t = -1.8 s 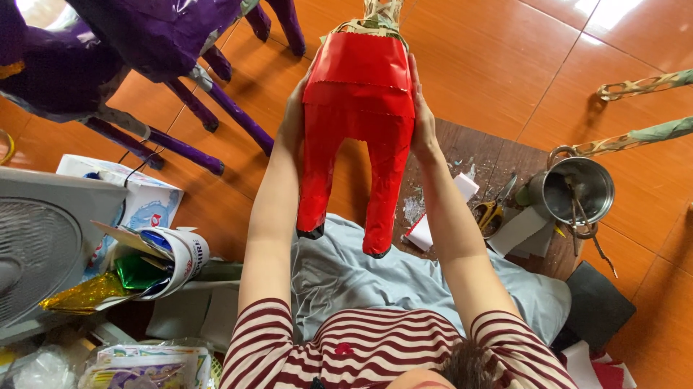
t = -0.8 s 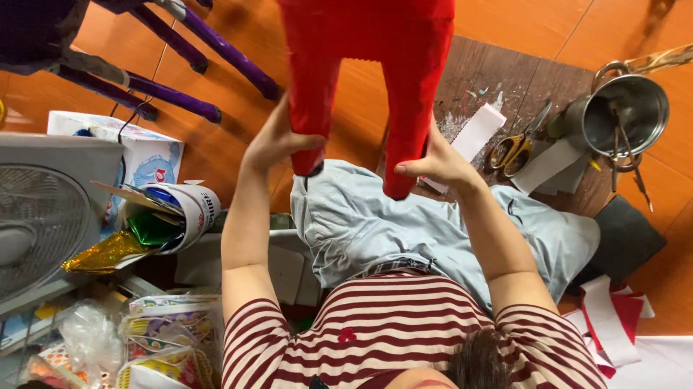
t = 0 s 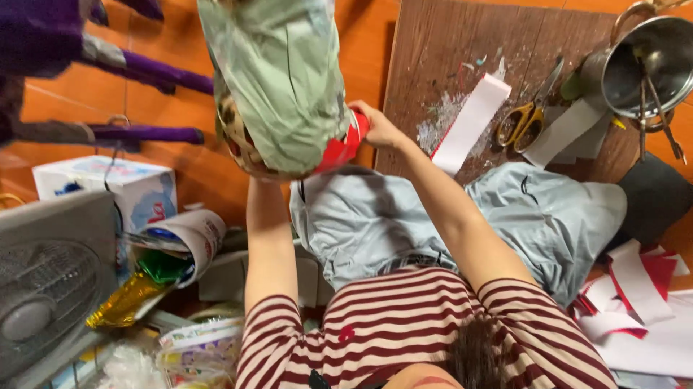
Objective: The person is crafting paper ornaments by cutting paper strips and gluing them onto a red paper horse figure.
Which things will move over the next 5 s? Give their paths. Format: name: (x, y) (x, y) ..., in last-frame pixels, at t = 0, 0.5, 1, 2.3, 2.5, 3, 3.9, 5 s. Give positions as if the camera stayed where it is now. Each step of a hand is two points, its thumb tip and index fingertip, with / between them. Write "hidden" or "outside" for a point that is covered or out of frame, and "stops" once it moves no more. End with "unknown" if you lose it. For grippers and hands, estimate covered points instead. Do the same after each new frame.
red and green paper horse figure: (281, 86) (272, 90) (209, 101) stops
red and white paper strip: hidden hidden (441, 101) (397, 102) (402, 104) (401, 111) (396, 111) (388, 106)
thin glue brush: (643, 113) (643, 113) hidden (496, 134) (395, 103) (397, 168) (383, 91) (478, 162)
left hand: (307, 82)/(296, 50) (284, 114)/(280, 103) (407, 135)/(410, 139) (394, 137)/(392, 133) (395, 140)/(393, 136) (393, 147)/(404, 144) (387, 143)/(396, 142) (381, 128)/(394, 124)
right hand: (346, 139)/(341, 110) (406, 131)/(413, 122) (413, 153)/(410, 144) (498, 136)/(492, 128) (435, 128)/(427, 118) (433, 192)/(427, 182) (410, 125)/(398, 106) (483, 186)/(475, 169)

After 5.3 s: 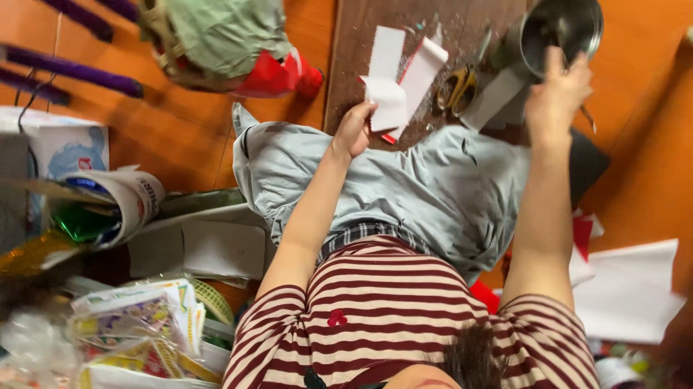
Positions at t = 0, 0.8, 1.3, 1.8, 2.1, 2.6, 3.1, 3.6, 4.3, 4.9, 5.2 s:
red and white paper strip: (387, 103) (258, 124) (223, 55) (244, 62) (252, 65) (245, 63) (247, 73) (223, 40) stops
red and white paper strip: (387, 52) (387, 52) (387, 52) (387, 52) (387, 52) (387, 52) (387, 52) (387, 52) (365, 60) (387, 78) (383, 76)
thin glue brush: (561, 45) (556, 61) stops
yellow-handled scissors: (460, 84) (460, 84) (460, 84) (460, 84) (460, 84) (460, 84) (460, 84) (460, 84) (460, 84) (460, 84) (464, 66)
left hand: (373, 103)/(386, 98) (200, 117)/(199, 114) outside outside outside outside/(197, 12) (172, 16)/(189, 8) (134, 11)/(151, 22) (339, 108)/(332, 110) (338, 106)/(337, 99) (334, 103)/(331, 98)
right hand: (545, 90)/(555, 53) (331, 129)/(328, 120) (289, 31)/(288, 32) (296, 34)/outside (297, 38)/outside (293, 17)/outside (292, 19)/outside (304, 16)/outside (393, 111)/(398, 89) (421, 70)/(436, 46) (426, 82)/(433, 59)

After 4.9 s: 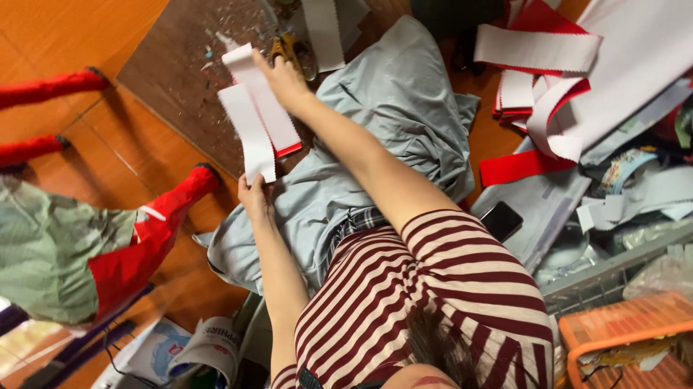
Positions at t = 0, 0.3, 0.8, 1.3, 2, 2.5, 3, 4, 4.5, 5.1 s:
red and white paper strip: (249, 132) (236, 141) (200, 163) (174, 189) (131, 212) (52, 323) stops
small red and white paper piece: hidden hidden hidden hidden hidden (254, 166) (257, 185) (218, 182) (202, 191) (210, 189)
thin glue brush: outside outside outside outside outside outside outside (247, 186) (224, 216) (200, 212)
yellow-handled scissors: (290, 49) (276, 52) (250, 109) (243, 207) (204, 217) (209, 207) (169, 162) stops
left hand: (259, 173)/(253, 168) (254, 174)/(250, 171) (254, 165)/(247, 160) (258, 164)/(249, 154) (256, 161)/(249, 151) (253, 166)/(242, 157) (256, 185)/(243, 180) (224, 190)/(203, 177) (210, 206)/(187, 185) (219, 198)/(190, 181)
right hand: (270, 78)/(254, 47) (284, 78)/(263, 62) (283, 111)/(264, 73) (283, 178)/(297, 179) (270, 174)/(278, 174) (276, 164)/(273, 150) outside (310, 152)/(294, 152) (294, 174)/(282, 172) (280, 169)/(266, 166)

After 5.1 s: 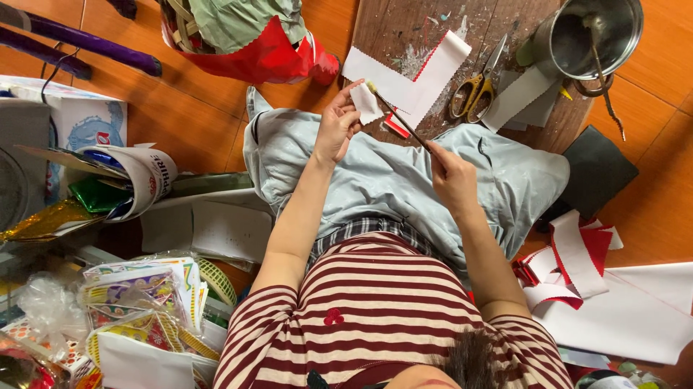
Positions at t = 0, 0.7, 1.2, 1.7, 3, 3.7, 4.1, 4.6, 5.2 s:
red and white paper strip: (379, 76) (379, 76) (379, 76) (379, 76) (379, 76) (379, 76) (384, 65) (517, 88) (582, 116)
small red and white paper piece: (365, 103) (359, 96) (363, 104) (371, 127) (311, 47) (314, 54) hidden hidden hidden
thin glue brush: (401, 119) (391, 139) (476, 114) (610, 72) (610, 72) (610, 72) (610, 72) (610, 72) (683, 77)
left hand: (361, 115)/(362, 81) (348, 108)/(353, 77) (354, 109)/(359, 84) (363, 121)/(378, 106) (304, 52)/(302, 37) (297, 61)/(299, 35) (331, 109)/(329, 104) (397, 137)/(395, 128) (410, 115)/(406, 106)
right hand: (432, 156)/(427, 143) (428, 172)/(424, 159) (481, 127)/(473, 119) (447, 110)/(445, 81) (322, 39)/(330, 30) (326, 60)/(329, 21) (411, 83)/(415, 68) (534, 116)/(545, 100) (680, 103)/(678, 100)

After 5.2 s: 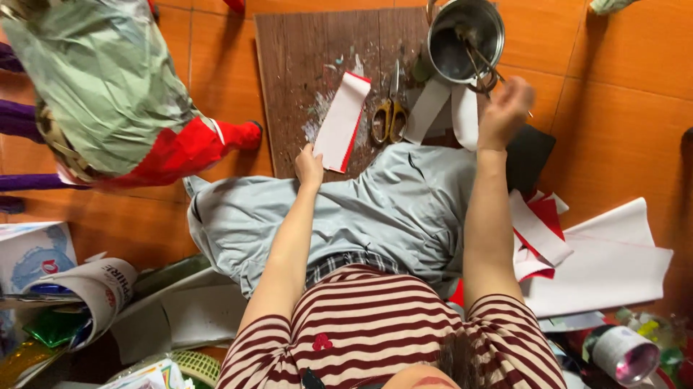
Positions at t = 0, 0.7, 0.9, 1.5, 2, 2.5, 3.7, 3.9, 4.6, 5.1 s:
red and white paper strip: (339, 122) (317, 135) (322, 135) (322, 139) (322, 141) (322, 141) (321, 141) (310, 140) (291, 156) (197, 190)
thin glue brush: (493, 73) (431, 86) (380, 148) (314, 167) (333, 201) (328, 167) (383, 96) (445, 51) (445, 80) (445, 80)
left hand: (322, 153)/(316, 147) (323, 169)/(320, 156) (320, 164)/(324, 156) (326, 172)/(333, 167) (319, 168)/(330, 163) (318, 167)/(331, 163) (318, 166)/(329, 161) (306, 155)/(316, 151) (275, 171)/(256, 147) (127, 223)/(133, 217)
right hand: (520, 82)/(519, 79) (456, 116)/(448, 106) (403, 155)/(394, 150) (357, 180)/(348, 172) (373, 218)/(368, 212) (376, 186)/(362, 172) (385, 104)/(380, 98) (440, 57)/(431, 54) (301, 157)/(295, 152) (259, 177)/(253, 172)

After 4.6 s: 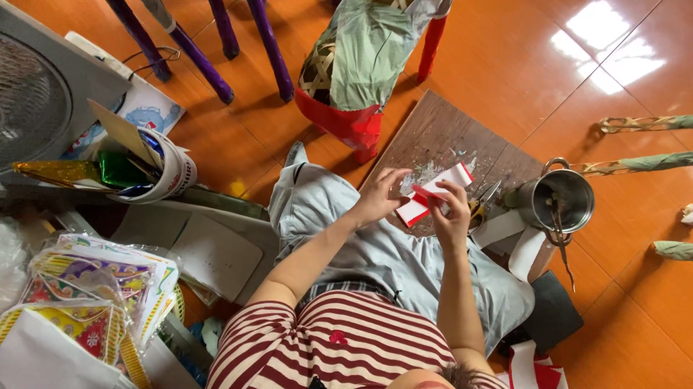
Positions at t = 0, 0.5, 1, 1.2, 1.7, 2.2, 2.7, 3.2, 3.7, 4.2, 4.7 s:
red and white paper strip: (422, 194) (362, 165) (354, 94) (353, 97) (365, 106) (365, 104) (361, 99) (363, 101) (361, 101) (338, 96) (338, 96)
stack of red and white paper strips: (442, 186) (442, 186) (442, 186) (442, 186) (442, 186) (442, 186) (442, 186) (442, 186) (442, 186) (456, 189) (447, 192)
left hand: (406, 195)/(407, 171) (317, 148)/(322, 147) (288, 55)/(302, 77) (293, 58)/(309, 74) (324, 66)/(334, 77) (325, 73)/(340, 68) (309, 73)/(308, 58) (322, 75)/(338, 60) (319, 81)/(329, 65) (352, 181)/(358, 183) (407, 212)/(410, 215)
right hand: (431, 200)/(431, 194) (403, 189)/(402, 183) (400, 119)/(399, 118) (398, 121)/(396, 117) (398, 120)/(403, 118) (399, 118)/(425, 90) (415, 114)/(436, 90) (387, 127)/(405, 95) (384, 129)/(408, 94) (419, 217)/(436, 208) (418, 213)/(427, 204)

